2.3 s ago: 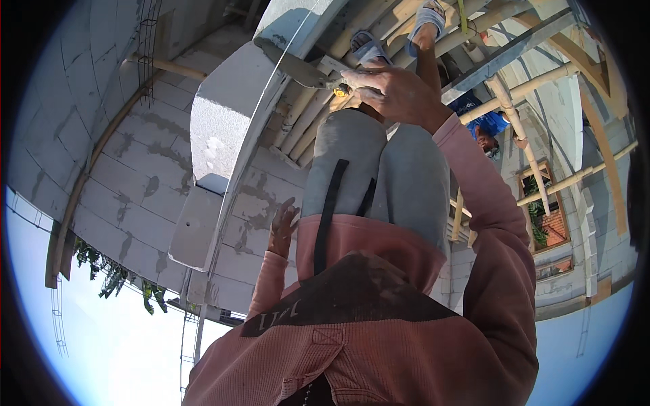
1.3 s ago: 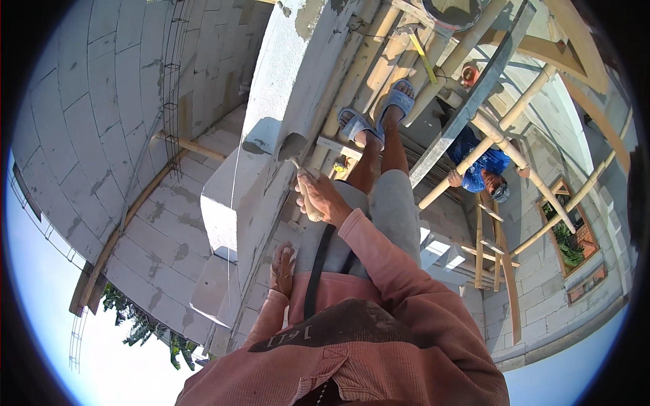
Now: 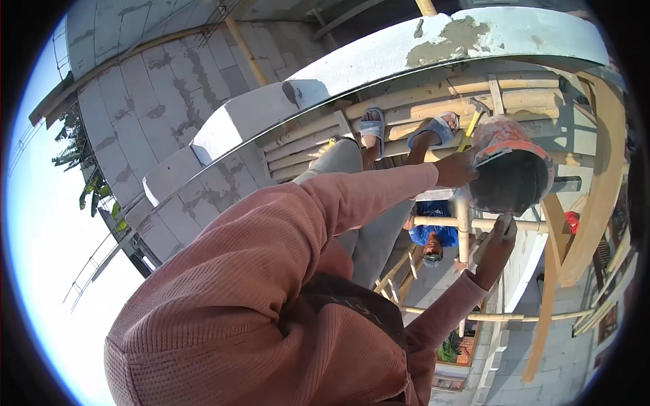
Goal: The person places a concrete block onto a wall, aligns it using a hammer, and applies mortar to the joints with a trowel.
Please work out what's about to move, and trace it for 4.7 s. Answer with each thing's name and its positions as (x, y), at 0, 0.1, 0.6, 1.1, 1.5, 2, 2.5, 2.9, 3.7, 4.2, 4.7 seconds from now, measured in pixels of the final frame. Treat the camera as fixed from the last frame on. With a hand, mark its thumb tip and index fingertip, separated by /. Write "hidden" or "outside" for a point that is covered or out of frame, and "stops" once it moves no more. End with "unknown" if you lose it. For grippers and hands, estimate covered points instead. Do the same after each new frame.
mortar trowel with wooden handle: (507, 208) (489, 212) (395, 256) (410, 245) (352, 221) (364, 199) (368, 173) (372, 101) (433, 92) (372, 165) (350, 184)
orange mortar bucket: (508, 167) (484, 185) (423, 203) (327, 210) (338, 205) (366, 194) (360, 144) (308, 160) (304, 159) (319, 156) (348, 161)
left hand: (477, 177)/(481, 153) (457, 195)/(469, 157) (398, 222)/(414, 207) (332, 211)/(344, 159) (328, 200)/(341, 164) (340, 184)/(354, 162) (333, 146)/(340, 144) (288, 182)/(292, 170) (284, 179)/(291, 167) (298, 177)/(303, 166) (324, 174)/(328, 148)
right hand: (503, 215)/(502, 212) (473, 221)/(484, 213) (378, 278)/(404, 262) (389, 274)/(414, 259) (346, 248)/(363, 241) (355, 240)/(357, 225) (368, 219)/(360, 202) (359, 140)/(368, 128) (400, 112)/(418, 104) (368, 195)/(376, 185) (341, 200)/(347, 193)

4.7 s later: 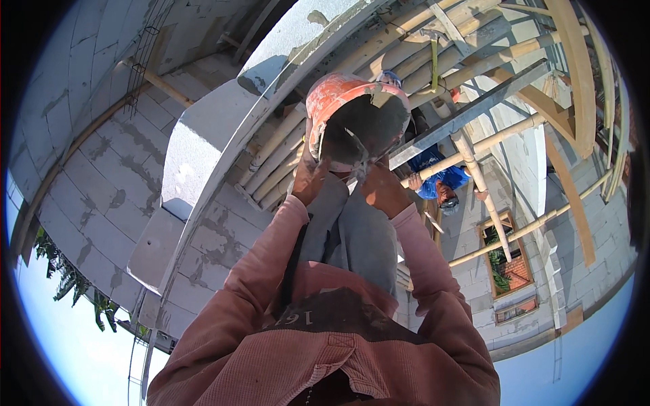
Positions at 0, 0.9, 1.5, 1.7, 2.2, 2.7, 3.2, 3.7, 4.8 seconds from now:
mortar trowel with wooden handle: (360, 157) (447, 8) (373, 69) (353, 94) (323, 104) (380, 136) (371, 138) (449, 54) (282, 80)
orange mortar bucket: (357, 122) (331, 115) (329, 124) (320, 132) (306, 161) (343, 137) (374, 106) (366, 92) (326, 138)
left hand: (329, 157)/(318, 130) (302, 155)/(302, 145) (303, 164)/(301, 149) (297, 166)/(297, 153) (292, 195)/(289, 182) (322, 174)/(317, 156) (344, 143)/(338, 126) (332, 128)/(331, 116) (311, 173)/(314, 160)
right hand: (359, 178)/(362, 169) (429, 40)/(426, 29) (397, 103)/(399, 82) (386, 126)/(384, 103) (361, 120)/(352, 109) (396, 171)/(399, 154) (380, 172)/(379, 171) (452, 103)/(437, 87) (329, 118)/(324, 92)

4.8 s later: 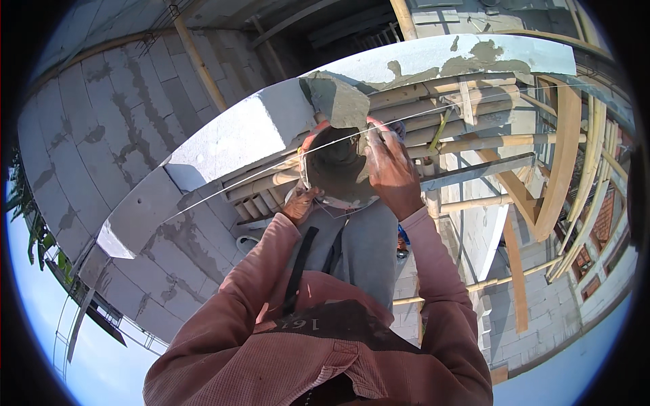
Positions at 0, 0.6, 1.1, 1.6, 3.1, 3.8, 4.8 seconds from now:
mortar trowel with wooden handle: (345, 105) (373, 73) (452, 153) (367, 183) (472, 55) (413, 181) (475, 136)
orange mortar bucket: (340, 162) (345, 165) (364, 153) (391, 161) (357, 158) (400, 157) (392, 143)
left hand: (318, 188)/(320, 177) (316, 193)/(319, 181) (332, 180)/(335, 171) (355, 186)/(357, 163) (322, 187)/(322, 181) (367, 177)/(367, 157) (350, 171)/(351, 160)
right hand: (371, 154)/(376, 132) (388, 125)/(394, 94) (439, 190)/(452, 178) (362, 205)/(370, 198) (465, 105)/(475, 83) (406, 204)/(416, 200) (471, 186)/(465, 169)

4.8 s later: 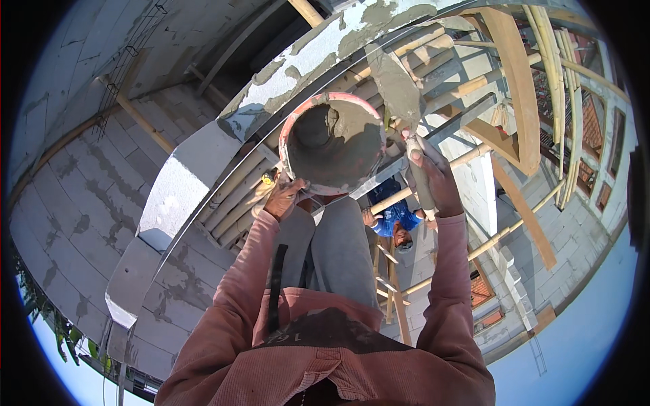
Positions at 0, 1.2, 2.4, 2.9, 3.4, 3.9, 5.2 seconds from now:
mortar trowel with wooden handle: (401, 101) (463, 22) (390, 140) (446, 13) (452, 47) (393, 131) (343, 180)
orange mortar bucket: (332, 142) (339, 150) (345, 139) (340, 144) (337, 150) (326, 151) (326, 148)
left hand: (301, 183)/(300, 172) (315, 186)/(312, 175) (317, 172)/(316, 161) (315, 181)/(310, 166) (315, 190)/(314, 181) (306, 189)/(303, 176) (298, 189)/(293, 161)
right hand: (415, 153)/(406, 138) (452, 58)/(463, 47) (418, 183)/(401, 174) (455, 45)/(457, 27) (443, 71)/(436, 64) (412, 172)/(399, 162) (343, 197)/(351, 186)

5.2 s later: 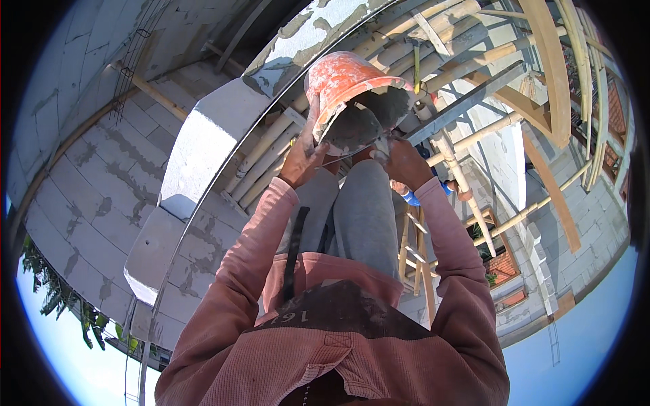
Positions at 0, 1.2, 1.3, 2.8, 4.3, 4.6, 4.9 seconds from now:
mortar trowel with wooden handle: (376, 137) (256, 100) (250, 112) (320, 149) (301, 160) (289, 181) (389, 127)
orange mortar bucket: (357, 101) (308, 136) (308, 137) (316, 122) (326, 140) (320, 131) (356, 104)
left hand: (330, 145)/(322, 117) (294, 171)/(290, 158) (297, 172)/(293, 158) (292, 162)/(292, 149) (303, 181)/(303, 171) (303, 169)/(304, 161) (338, 134)/(336, 128)
right hand: (377, 155)/(385, 143) (286, 155)/(290, 131) (281, 173)/(283, 149) (346, 189)/(337, 175) (323, 223)/(309, 206) (334, 198)/(305, 205) (405, 143)/(385, 143)

